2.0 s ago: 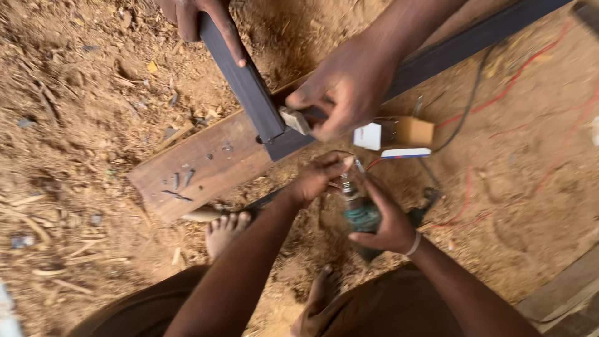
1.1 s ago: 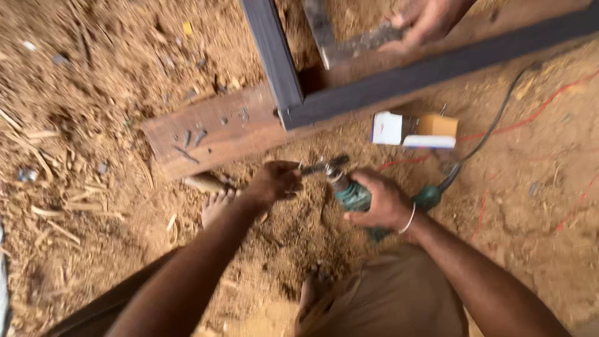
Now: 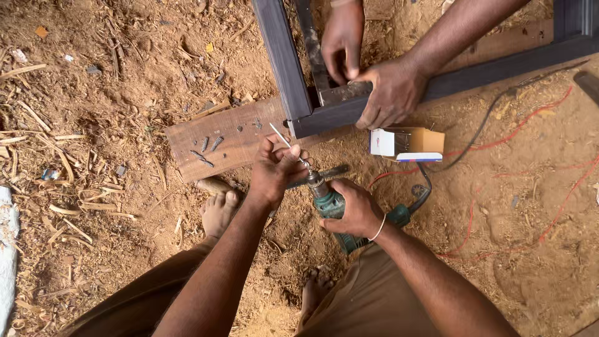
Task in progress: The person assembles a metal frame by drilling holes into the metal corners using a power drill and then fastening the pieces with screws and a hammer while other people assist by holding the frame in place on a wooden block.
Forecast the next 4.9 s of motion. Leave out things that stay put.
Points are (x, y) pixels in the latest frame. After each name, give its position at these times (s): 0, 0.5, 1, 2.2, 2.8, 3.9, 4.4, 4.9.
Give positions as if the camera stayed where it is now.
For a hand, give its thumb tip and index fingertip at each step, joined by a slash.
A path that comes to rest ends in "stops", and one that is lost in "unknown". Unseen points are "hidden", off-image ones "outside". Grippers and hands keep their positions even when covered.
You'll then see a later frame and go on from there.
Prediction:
green power drill: (332, 208) (352, 218) (345, 230) (341, 249) (332, 244) stops
long silver screw: (281, 137) (352, 138) (338, 143) (306, 145) (301, 144) (296, 147) (300, 146) (302, 147)
left hand: (297, 149)/(290, 145) (344, 158)/(344, 152) (338, 174)/(337, 175) (314, 166)/(322, 169) (306, 165)/(313, 171) (302, 167)/(311, 171) (305, 167)/(312, 172) (308, 168)/(315, 173)
right hand: (322, 222)/(328, 190) (339, 229)/(350, 199) (327, 238)/(349, 202) (364, 290)/(361, 236) (347, 270)/(349, 233) (352, 272)/(350, 233) (356, 269)/(352, 227) (356, 269)/(353, 236)

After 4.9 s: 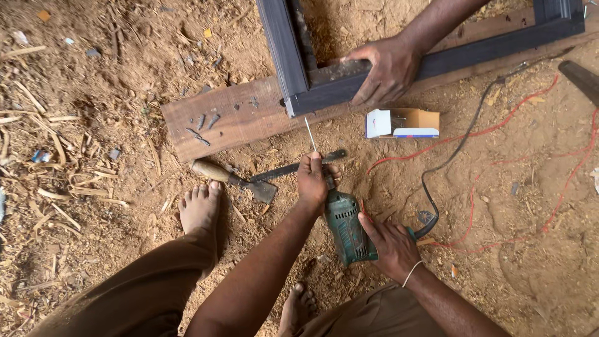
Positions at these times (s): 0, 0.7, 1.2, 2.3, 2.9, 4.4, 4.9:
green power drill: (347, 227) (345, 224) (346, 223) (343, 222) (342, 222) (338, 218) (336, 216)
left hand: (317, 154)/(323, 159) (315, 152)/(322, 157) (316, 149)/(323, 156) (313, 149)/(321, 155) (310, 150)/(318, 156) (333, 175)/(327, 173) (331, 172)/(327, 170)
right hand: (370, 256)/(365, 214) (375, 249)/(362, 212) (367, 257)/(363, 212) (366, 252)/(361, 211) (372, 247)/(358, 213) (363, 246)/(355, 210) (349, 251)/(351, 205)

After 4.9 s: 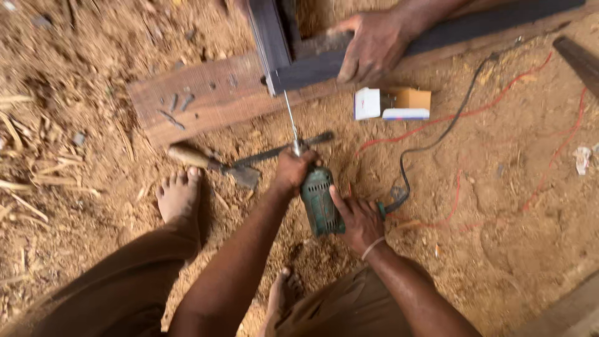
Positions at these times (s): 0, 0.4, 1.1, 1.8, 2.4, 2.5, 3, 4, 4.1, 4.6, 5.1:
green power drill: (321, 200) (320, 197) (318, 194) (317, 196) (316, 191) (316, 192) (315, 192) (313, 191) (313, 191) (313, 192) (307, 184)
left hand: (315, 155)/(311, 153) (318, 152)/(312, 153) (315, 156)/(308, 156) (309, 151)/(308, 149) (311, 154)/(305, 154) (311, 154)/(305, 154) (311, 153)/(305, 152) (310, 152)/(304, 151) (310, 152)/(304, 151) (310, 152)/(304, 151) (216, 108)/(213, 99)
right hand: (336, 235)/(336, 189) (333, 229)/(336, 186) (337, 218)/(330, 183) (350, 219)/(341, 192) (353, 214)/(345, 195) (353, 215)/(346, 197) (341, 223)/(342, 196) (338, 221)/(340, 193) (338, 219)/(339, 195) (341, 216)/(338, 193) (343, 212)/(337, 188)

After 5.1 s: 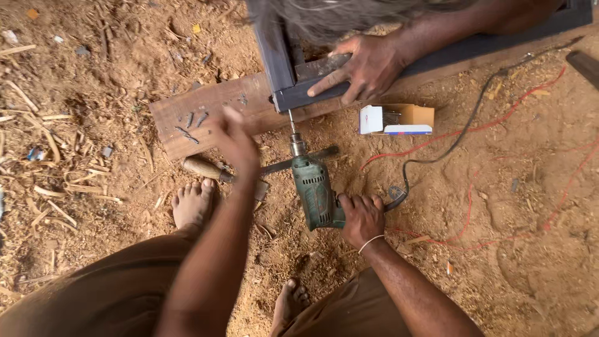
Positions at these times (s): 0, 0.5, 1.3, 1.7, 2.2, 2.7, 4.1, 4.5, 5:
green power drill: (314, 192) (314, 189) (314, 182) (315, 181) (309, 176) stops
left hand: (231, 118)/(229, 111) (94, 13)/(105, 13) outside/(239, 2) outside/(228, 5) (289, 108)/(250, 56) (290, 99)/(255, 58) (307, 123)/(301, 131) (306, 127)/(301, 134) (306, 130)/(301, 136)
right hand: (350, 221)/(343, 196) (350, 214)/(342, 189) (350, 202)/(342, 182) (351, 201)/(344, 184) (345, 204)/(339, 180) (346, 201)/(337, 178) (339, 207)/(336, 180) (334, 209)/(337, 178) (341, 203)/(338, 180)

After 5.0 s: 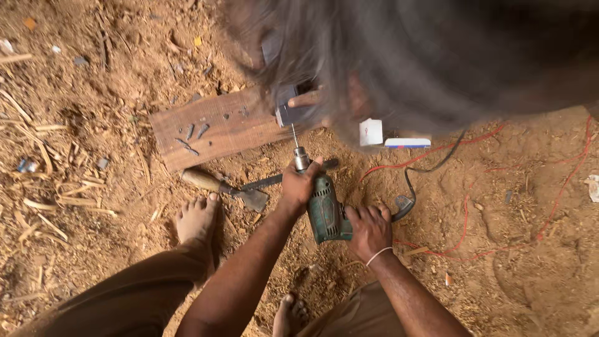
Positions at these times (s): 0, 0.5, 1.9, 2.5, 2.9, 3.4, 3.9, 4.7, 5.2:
left hand: (321, 162)/(314, 165) (321, 170)/(314, 164) (314, 167)/(313, 168) (324, 174)/(315, 174) (325, 174)/(317, 176) (326, 173)/(314, 169) (325, 177)/(318, 178) (321, 172)/(316, 173) (320, 174)/(318, 176)
right hand: (352, 234)/(350, 212) (351, 235)/(351, 210) (345, 237)/(345, 208) (347, 244)/(349, 219) (341, 245)/(349, 218) (344, 246)/(350, 219) (346, 240)/(350, 220) (351, 230)/(348, 215) (346, 233)/(346, 213)

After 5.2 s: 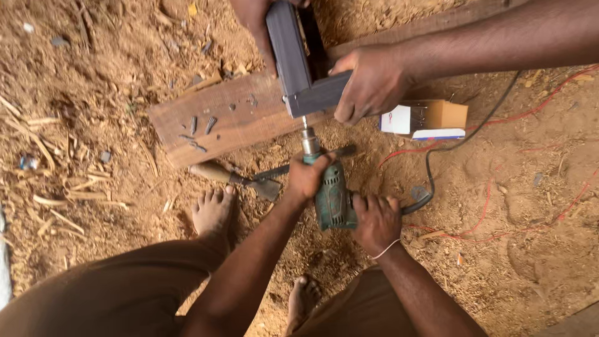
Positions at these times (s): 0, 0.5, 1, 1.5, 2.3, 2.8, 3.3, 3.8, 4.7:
green power drill: (331, 194) (332, 194) (331, 198) (334, 198) (335, 197) (335, 196) (335, 191) (334, 196) (330, 210)
right hand: (357, 218)/(358, 199) (348, 222)/(360, 204) (361, 220)/(360, 205) (363, 223)/(360, 203) (364, 221)/(360, 197) (350, 224)/(361, 205) (358, 215)/(359, 190) (359, 221)/(359, 198) (363, 240)/(361, 221)

